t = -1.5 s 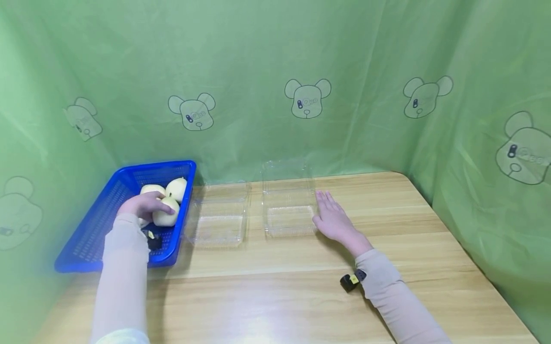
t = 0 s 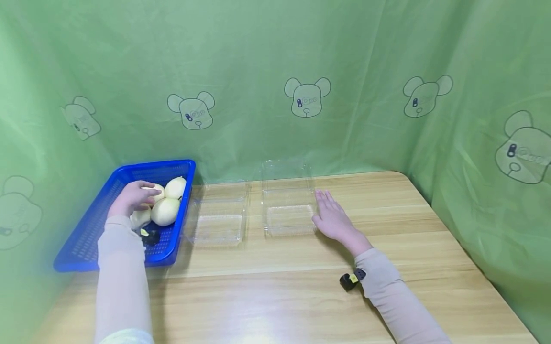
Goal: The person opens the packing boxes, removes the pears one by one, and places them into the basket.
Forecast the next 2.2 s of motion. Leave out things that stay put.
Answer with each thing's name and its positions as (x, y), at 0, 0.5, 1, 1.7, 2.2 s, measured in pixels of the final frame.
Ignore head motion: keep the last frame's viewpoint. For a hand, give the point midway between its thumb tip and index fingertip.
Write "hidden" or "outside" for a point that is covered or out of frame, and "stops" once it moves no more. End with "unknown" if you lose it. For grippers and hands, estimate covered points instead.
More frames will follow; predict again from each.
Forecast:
left hand: (173, 188) (163, 175) (155, 166) (148, 159) (151, 157)

